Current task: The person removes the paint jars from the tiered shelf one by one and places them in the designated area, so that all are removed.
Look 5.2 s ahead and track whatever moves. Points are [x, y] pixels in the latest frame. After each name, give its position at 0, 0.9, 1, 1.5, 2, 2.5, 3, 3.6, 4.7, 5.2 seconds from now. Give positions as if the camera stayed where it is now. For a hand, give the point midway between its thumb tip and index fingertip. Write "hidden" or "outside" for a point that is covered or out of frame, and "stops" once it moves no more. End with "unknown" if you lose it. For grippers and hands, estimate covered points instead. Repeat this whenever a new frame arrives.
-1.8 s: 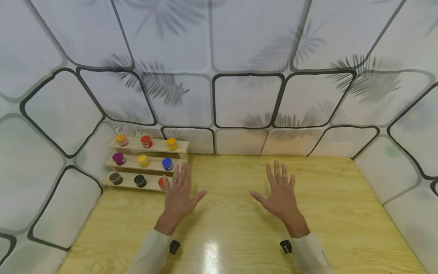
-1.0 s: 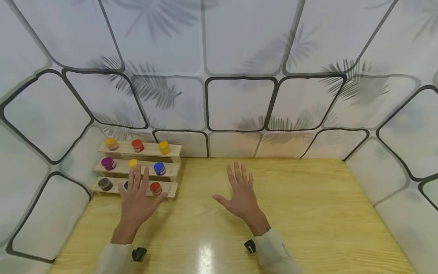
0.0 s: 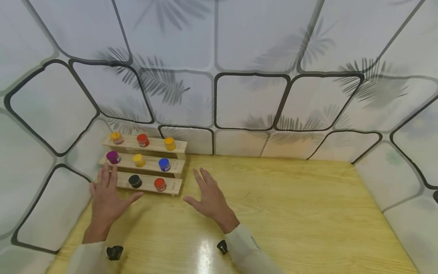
wooden tiered shelf: [141, 165] [141, 165] [141, 165] [141, 165] [142, 164] [142, 164] [144, 165] [149, 166] [170, 167] [185, 168]
yellow paint jar: [170, 143] [170, 143] [170, 143] [170, 143] [170, 143] [170, 144] [171, 143] [177, 144] [198, 145] [213, 146]
red paint jar: [143, 140] [143, 140] [143, 140] [143, 140] [143, 140] [143, 141] [145, 141] [150, 141] [170, 144] [185, 145]
left hand: [130, 178] [112, 180] [112, 180] [112, 182] [114, 183] [115, 185] [116, 185] [120, 186] [138, 192] [153, 192]
right hand: [189, 183] [175, 188] [175, 189] [174, 188] [174, 189] [175, 190] [176, 191] [183, 191] [205, 192] [221, 192]

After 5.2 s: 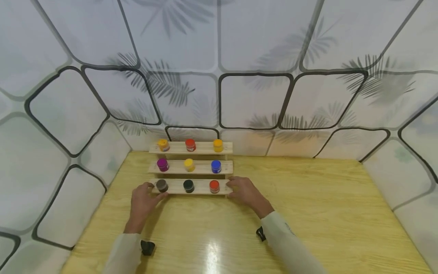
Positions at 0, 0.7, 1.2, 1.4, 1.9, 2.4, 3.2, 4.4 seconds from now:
wooden tiered shelf: [191, 167] [208, 169] [220, 168] [225, 168] [235, 168] stops
yellow paint jar: [218, 145] [235, 147] [249, 147] [254, 147] [264, 147] stops
red paint jar: [191, 145] [208, 146] [221, 145] [226, 146] [235, 145] stops
left hand: [161, 191] [176, 192] [189, 191] [193, 190] [202, 190] [199, 188] [200, 182] [200, 183]
right hand: [227, 190] [245, 191] [258, 191] [262, 190] [273, 190] [273, 190] [273, 190] [283, 154]

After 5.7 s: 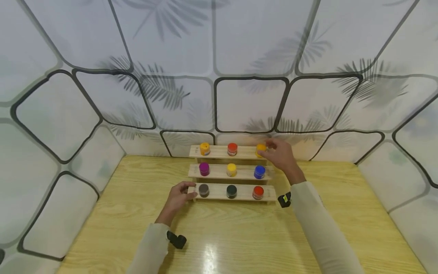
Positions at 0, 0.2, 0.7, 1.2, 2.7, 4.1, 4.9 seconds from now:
yellow paint jar: [261, 150] [262, 150] [261, 150] [267, 147] [305, 159] [304, 186] [304, 189]
right hand: [261, 147] [260, 148] [261, 149] [266, 146] [303, 158] [302, 186] [302, 188]

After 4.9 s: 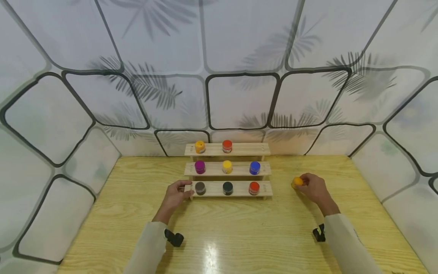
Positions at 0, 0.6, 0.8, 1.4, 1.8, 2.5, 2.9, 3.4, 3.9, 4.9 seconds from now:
right hand: [297, 183] [297, 178] [296, 172] [287, 158] [273, 151] [253, 144] [241, 144] [229, 144] stops

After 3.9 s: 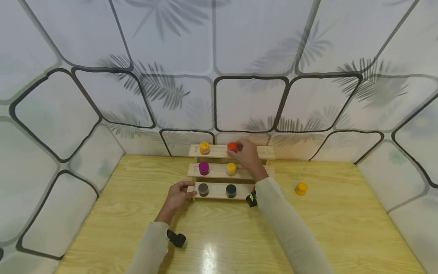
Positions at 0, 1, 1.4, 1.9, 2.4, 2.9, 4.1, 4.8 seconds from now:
red paint jar: [233, 148] [234, 148] [236, 147] [245, 147] [258, 148] [272, 149] [298, 162] [311, 170]
right hand: [231, 149] [232, 149] [234, 148] [243, 147] [255, 147] [269, 148] [296, 162] [309, 169]

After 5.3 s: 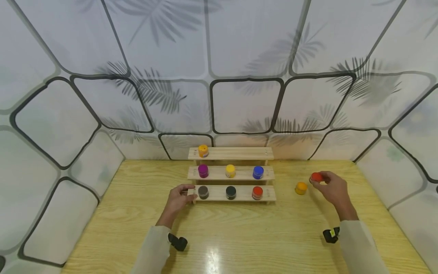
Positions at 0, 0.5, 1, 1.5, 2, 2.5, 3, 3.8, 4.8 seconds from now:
red paint jar: [316, 179] [316, 184] [313, 187] stops
right hand: [314, 177] [314, 183] [312, 187] [311, 188] [311, 189] [311, 185] [303, 177] [281, 163] [241, 153]

